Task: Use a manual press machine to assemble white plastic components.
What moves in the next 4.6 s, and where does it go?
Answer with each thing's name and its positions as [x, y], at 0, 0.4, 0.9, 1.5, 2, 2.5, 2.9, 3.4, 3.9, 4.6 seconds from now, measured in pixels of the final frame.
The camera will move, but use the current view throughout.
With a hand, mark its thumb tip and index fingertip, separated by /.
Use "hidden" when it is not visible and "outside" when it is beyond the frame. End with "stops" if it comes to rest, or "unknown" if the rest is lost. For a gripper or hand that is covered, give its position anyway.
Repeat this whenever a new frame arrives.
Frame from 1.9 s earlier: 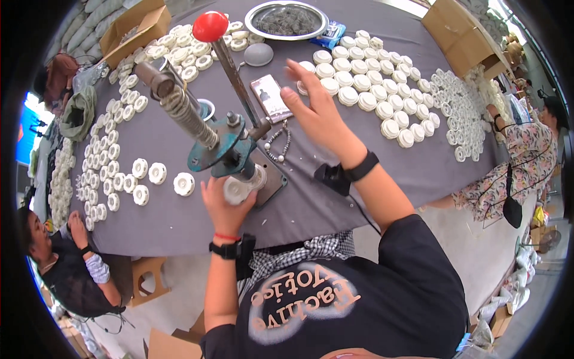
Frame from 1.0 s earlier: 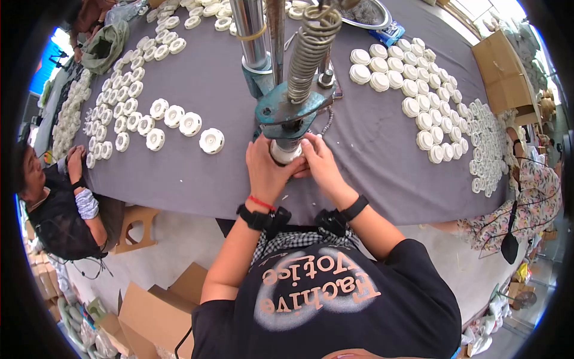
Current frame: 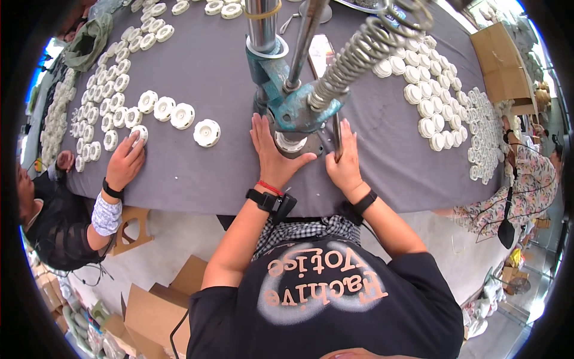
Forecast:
press lever with red knob: [337, 135] [426, 130] [344, 17] [344, 17] [344, 17] [397, 93] [348, 138] [339, 127] [338, 131] [321, 15]
white plastic wheel: [207, 133] [207, 133] [191, 126] [190, 127] [190, 127] [190, 127] [190, 127] [190, 127] [190, 127] [199, 102]
white plastic wheel: [291, 142] [286, 140] [211, 134] [212, 133] [212, 133] [212, 133] [212, 133] [212, 133] [212, 133] [215, 119]
white plastic wheel: [384, 69] [384, 69] [367, 98] [297, 151] [288, 140] [286, 141] [292, 139] [292, 139] [291, 136] [179, 121]
white plastic wheel: [183, 116] [183, 116] [183, 116] [183, 116] [183, 116] [183, 116] [183, 116] [183, 116] [183, 116] [180, 97]
white plastic wheel: [164, 109] [164, 109] [164, 109] [164, 109] [164, 109] [164, 109] [164, 109] [164, 109] [164, 109] [162, 96]
left hand: [312, 155]/[270, 118] [299, 145]/[283, 125] [217, 138]/[185, 124] [316, 167]/[286, 124] [303, 148]/[279, 125] [303, 147]/[275, 120] [310, 148]/[272, 114] [302, 140]/[282, 118] [298, 144]/[276, 120] [227, 121]/[199, 100]
right hand: [332, 154]/[342, 123] [450, 175]/[440, 144] [363, 106]/[368, 87] [311, 125]/[305, 122] [392, 52]/[380, 54] [445, 77]/[418, 11] [357, 168]/[353, 142] [355, 178]/[352, 178] [358, 166]/[362, 149] [390, 147]/[393, 137]

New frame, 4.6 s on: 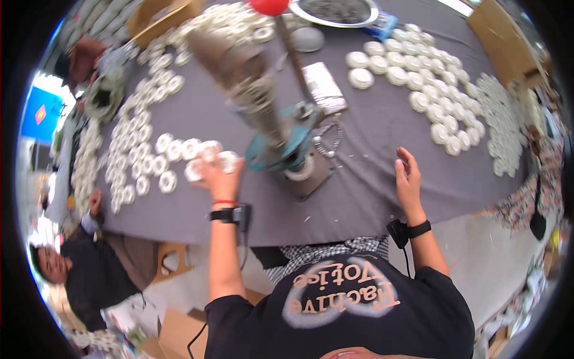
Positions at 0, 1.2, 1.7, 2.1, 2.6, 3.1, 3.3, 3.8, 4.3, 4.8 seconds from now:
press lever with red knob: [291, 56] [291, 56] [309, 86] [336, 142] [346, 159] [276, 56] [276, 56] [276, 56] [329, 118] [352, 152]
white plastic wheel: [210, 151] [167, 137] stops
white plastic wheel: [228, 162] [178, 145] stops
white plastic wheel: [195, 171] [165, 159] stops
white plastic wheel: [439, 134] [291, 174] [292, 172] [288, 173] [296, 168] [233, 174] [201, 174] stops
white plastic wheel: [419, 101] [419, 101] [419, 101] [419, 101] [419, 101] [414, 82] [379, 132] [291, 171] [295, 165] [297, 165]
left hand: [241, 161]/[212, 146] [302, 183]/[276, 164] [310, 177]/[293, 156] [306, 176]/[287, 157] [312, 174]/[287, 155] [255, 181]/[224, 164] [267, 189]/[239, 174] [305, 177]/[273, 155] [313, 167]/[285, 154] [314, 178]/[286, 143]
right hand: [397, 161]/[399, 149] [304, 150]/[301, 153] [348, 73]/[346, 80] [385, 180]/[351, 123] [366, 185]/[365, 165] [399, 97]/[415, 80] [376, 141]/[381, 120] [303, 143]/[296, 152] outside [360, 181]/[361, 145]

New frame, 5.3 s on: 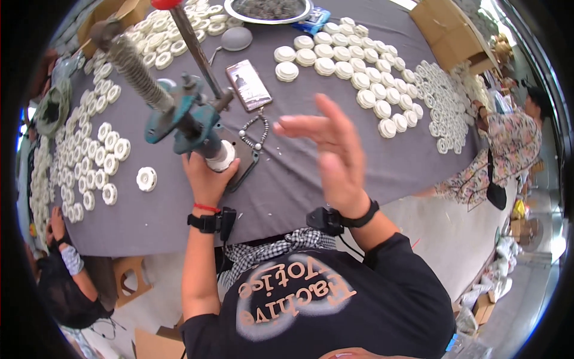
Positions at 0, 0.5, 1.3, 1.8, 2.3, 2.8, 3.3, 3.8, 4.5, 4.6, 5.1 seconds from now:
press lever with red knob: [193, 49] [193, 49] [193, 49] [256, 100] [291, 130] [249, 64] [200, 30] [200, 30] [200, 30] [200, 30] [255, 80]
white plastic wheel: [221, 156] [161, 183] [161, 183] [161, 183] [161, 183] [161, 183] [148, 181] [136, 173] stops
white plastic wheel: [387, 128] [344, 138] [225, 156] [226, 154] [229, 154] [220, 148] [172, 171] [148, 155] stops
white plastic wheel: [325, 66] [325, 66] [325, 66] [325, 66] [325, 66] [318, 82] [312, 95] [236, 162] [230, 152] stops
left hand: [234, 162]/[214, 142] [207, 186]/[179, 173] [245, 166]/[214, 145] [243, 159]/[216, 142] [247, 166]/[227, 138] [237, 155]/[215, 138] [185, 177]/[160, 163] [251, 177]/[221, 156] [242, 157]/[220, 139] [242, 162]/[218, 140] [245, 156]/[219, 143]
right hand: [314, 163]/[318, 105] [343, 147]/[349, 130] [236, 139]/[233, 141] outside [309, 166]/[308, 131] [325, 83]/[308, 34] [308, 105]/[310, 84] [247, 142]/[234, 153] [245, 123]/[244, 131] [262, 91]/[258, 94] outside

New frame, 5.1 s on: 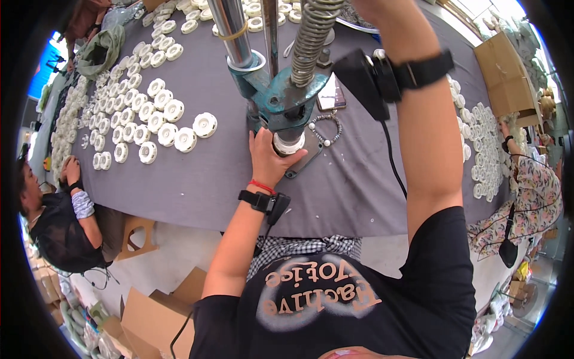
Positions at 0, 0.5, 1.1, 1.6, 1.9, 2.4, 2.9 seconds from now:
press lever with red knob: [343, 86] [360, 130] [355, 62] [288, 16] stops
white plastic wheel: [289, 144] [287, 147] [281, 143] hidden hidden hidden [189, 311]
left hand: [306, 154]/[283, 134] [303, 155]/[274, 131] [295, 151]/[275, 129] unknown
right hand: outside [389, 173]/[381, 145] [401, 51]/[399, 11] [346, 187]/[340, 187] [342, 244]/[339, 240] [208, 310]/[204, 299] [177, 313]/[178, 303]

